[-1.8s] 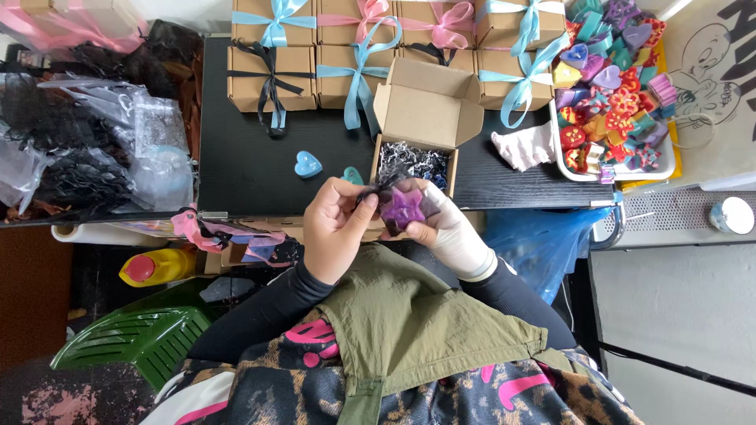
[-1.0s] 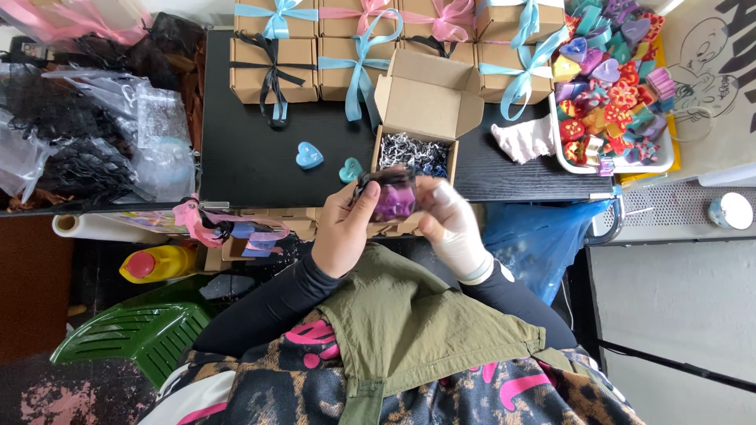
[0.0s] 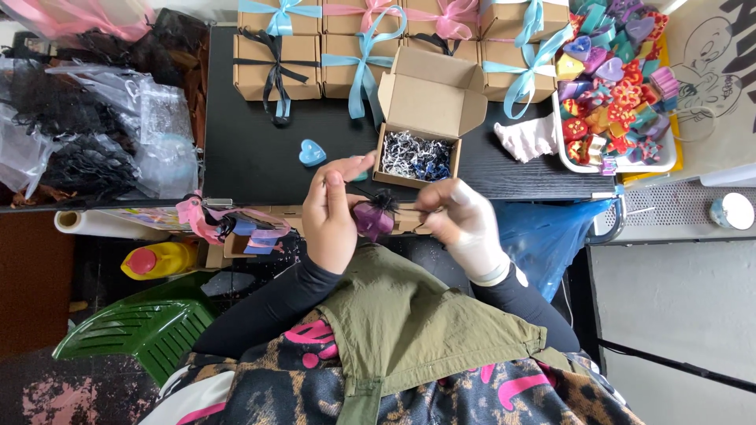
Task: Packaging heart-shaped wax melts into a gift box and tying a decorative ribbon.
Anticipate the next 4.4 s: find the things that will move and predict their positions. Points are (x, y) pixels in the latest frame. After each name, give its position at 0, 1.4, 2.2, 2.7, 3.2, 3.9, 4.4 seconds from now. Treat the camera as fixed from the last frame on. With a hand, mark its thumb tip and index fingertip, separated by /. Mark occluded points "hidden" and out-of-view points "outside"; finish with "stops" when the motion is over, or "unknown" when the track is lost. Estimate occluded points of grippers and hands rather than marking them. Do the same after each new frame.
purple star wax melt in black organza pouch: (373, 218) (412, 189) stops
blue heart wax melt: (311, 152) (311, 152) (311, 152) (318, 170) (344, 183) (369, 214) (392, 215)
left hand: (331, 171)/(355, 161) (380, 212)/(395, 201) (331, 183)/(302, 139) (334, 182)/(318, 154) (358, 199)/(344, 169) (386, 244)/(385, 196) (198, 158)/(186, 145)
right hand: (424, 217)/(426, 206) (411, 173)/(420, 161) (424, 208)/(442, 194) (433, 213)/(464, 161) (420, 220)/(439, 200) (429, 224)/(416, 193) (414, 237)/(403, 191)

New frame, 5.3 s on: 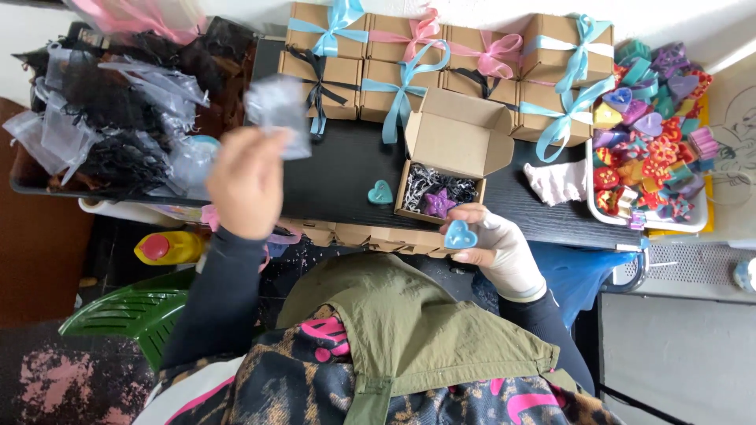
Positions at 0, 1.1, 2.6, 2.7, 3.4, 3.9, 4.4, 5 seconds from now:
blue heart wax melt: (459, 235) (444, 265) (446, 253) (440, 253) (410, 248) (394, 243) (379, 238) (430, 240)
sheer white organza pouch: (279, 116) (410, 252) (414, 252) (419, 254) (411, 244) (402, 244) (381, 240) (434, 239)
left hand: (274, 151)/(283, 132) (390, 262)/(397, 231) (423, 268)/(428, 240) (431, 274)/(430, 248) (433, 276)/(421, 238) (413, 218)/(402, 224) (360, 181)/(371, 197) (411, 199)/(415, 210)
right hand: (456, 259)/(454, 219) (439, 292)/(436, 248) (436, 283)/(456, 233) (429, 285)/(460, 244) (431, 260)/(440, 249) (422, 248)/(438, 241) (431, 293)/(451, 285) (424, 244)/(428, 237)

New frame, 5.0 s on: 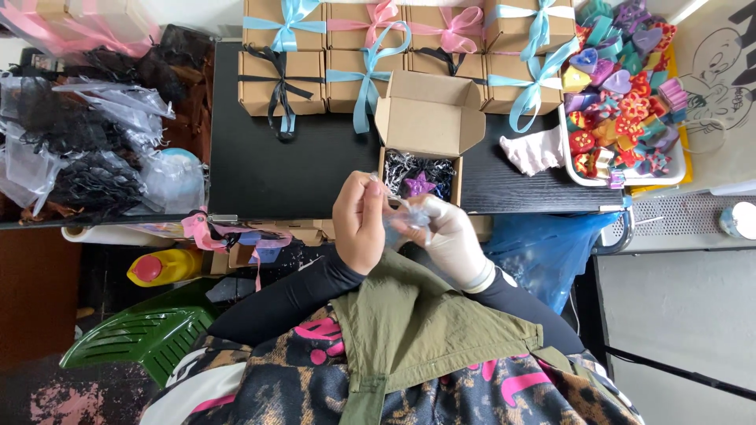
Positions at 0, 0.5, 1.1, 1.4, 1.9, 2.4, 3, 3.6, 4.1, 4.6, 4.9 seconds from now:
blue heart wax melt: (402, 222) (417, 160) (400, 165) (408, 168) (402, 161) (396, 153) stops
teal heart wax melt: (358, 178) (358, 178) (358, 178) (358, 178) (358, 178) (358, 178) (358, 178) (354, 179) (354, 177) (392, 217) (391, 209)
sheer white organza pouch: (405, 220) (429, 157) (408, 163) (418, 163) (418, 160) (404, 163) (404, 152) stops
cardboard gift box with hinged lid: (424, 151) (424, 151) (424, 151) (424, 151) (424, 151) (424, 151) (427, 142) (422, 141) stops
left hand: (374, 182)/(381, 193) (398, 200)/(393, 198) (398, 189)/(391, 189) (407, 181)/(407, 156) (411, 182)/(409, 161) (391, 173)/(383, 168) (357, 189)/(354, 188) (367, 202)/(352, 158) (367, 190)/(357, 161) (387, 230)/(401, 200) (179, 173)/(169, 152)
right hand: (397, 227)/(401, 218) (431, 159)/(441, 159) (409, 167)/(426, 163) (424, 164)/(440, 141) (441, 169)/(442, 166) (415, 157)/(419, 114) (405, 183)/(419, 154) (394, 181)/(412, 141) (411, 160)/(431, 143) (393, 234)/(385, 176) (396, 230)/(386, 182)

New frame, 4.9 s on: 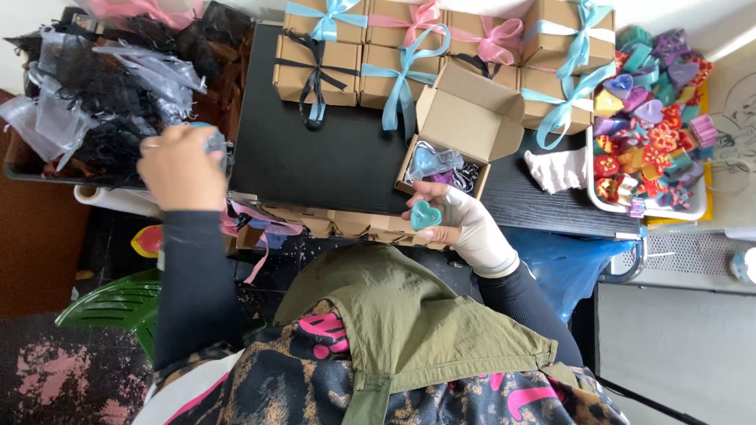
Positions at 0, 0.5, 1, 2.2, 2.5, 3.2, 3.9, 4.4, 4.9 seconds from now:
teal heart wax melt: (425, 215) (426, 216) (442, 229) (454, 258) (452, 269) (458, 256) (459, 244) (430, 232) (417, 254)
sheer white organza pouch: (216, 146) (201, 139) (361, 164) (409, 260) (400, 281) (413, 264) (423, 238) (427, 234) (431, 244)
left hand: (215, 154)/(210, 132) (191, 135)/(177, 130) (343, 168)/(335, 145) (406, 276)/(392, 257) (404, 276)/(390, 269) (409, 250)/(395, 238) (415, 255)/(422, 222) (426, 261)/(425, 235) (417, 227)/(427, 229)
right hand: (422, 236)/(417, 188) (424, 235)/(418, 199) (432, 254)/(428, 212) (448, 293)/(434, 246) (450, 299)/(431, 259) (451, 286)/(440, 239) (437, 279)/(454, 224) (436, 259)/(451, 242) (444, 254)/(451, 243)

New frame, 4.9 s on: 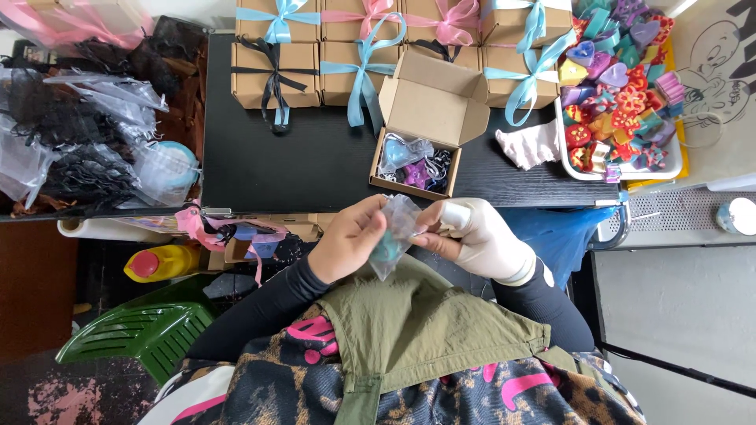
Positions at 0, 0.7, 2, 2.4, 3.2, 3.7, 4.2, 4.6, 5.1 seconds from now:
teal heart wax melt: (386, 247) (362, 236) (469, 165) (441, 179) (445, 188) (441, 194) stops
sheer white organza pouch: (392, 236) (371, 224) (474, 161) (438, 181) (444, 184) (442, 190) (443, 189) (439, 191) (435, 186)
cardboard gift box with hinged lid: (424, 135) (424, 135) (428, 143) (425, 158) stops
left hand: (386, 219)/(400, 220) (349, 181)/(357, 189) (394, 192)/(392, 187) (385, 203)/(386, 202) (433, 201)/(440, 179) (438, 202)/(431, 188) (440, 210)/(423, 192) (438, 205)/(430, 181) (383, 184)/(370, 188)
right hand: (417, 243)/(422, 231) (405, 254)/(420, 241) (490, 152)/(488, 134) (449, 168)/(427, 171) (453, 174)/(452, 158) (451, 191)/(453, 180) (465, 187)/(462, 176) (442, 167)/(443, 159) (410, 174)/(409, 161)

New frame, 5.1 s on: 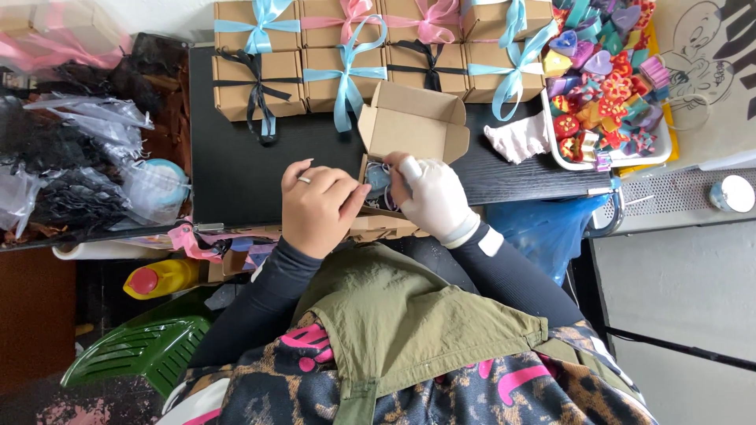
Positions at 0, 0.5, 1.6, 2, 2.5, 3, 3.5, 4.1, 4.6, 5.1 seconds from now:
purple star wax melt in black organza pouch: (397, 194) (397, 194) (397, 194) (396, 199) (392, 201) (377, 212) (372, 210) (381, 208) (388, 206) hidden
blue heart wax melt: (377, 177) (377, 177) (377, 177) (373, 182) (363, 187) (343, 201) (339, 207) hidden hidden hidden
teal heart wax melt: (422, 188) (420, 184) (420, 184) (417, 182) (415, 184) (408, 192) (403, 198) hidden hidden hidden
sheer white organza pouch: (378, 179) (378, 179) (378, 179) (378, 183) (369, 190) (343, 207) (338, 213) hidden hidden hidden
sheer white organza pouch: (419, 184) (414, 179) (414, 179) (413, 177) (410, 178) (401, 185) (401, 197) hidden hidden hidden
cardboard gift box with hinged lid: (408, 157) (402, 159) (400, 159) (400, 158) (396, 172) (386, 185) (384, 197) (414, 193) (401, 193) (392, 204)
left hand: (366, 186)/(354, 191) (370, 189)/(346, 183) (379, 213)/(353, 168) (388, 221)/(345, 136) (386, 213)/(350, 143) (372, 217)/(344, 146) (368, 208)/(339, 153) (400, 221)/(364, 165) (388, 209)/(333, 148) (374, 229)/(365, 188)
right hand: (393, 174)/(391, 162) (473, 162)/(474, 150) (410, 199)/(433, 172) (432, 185)/(465, 139) (430, 220)/(434, 149) (423, 241)/(433, 161) (431, 247)/(435, 163) (426, 183)/(434, 161) (413, 197)/(420, 146) (413, 227)/(426, 180)

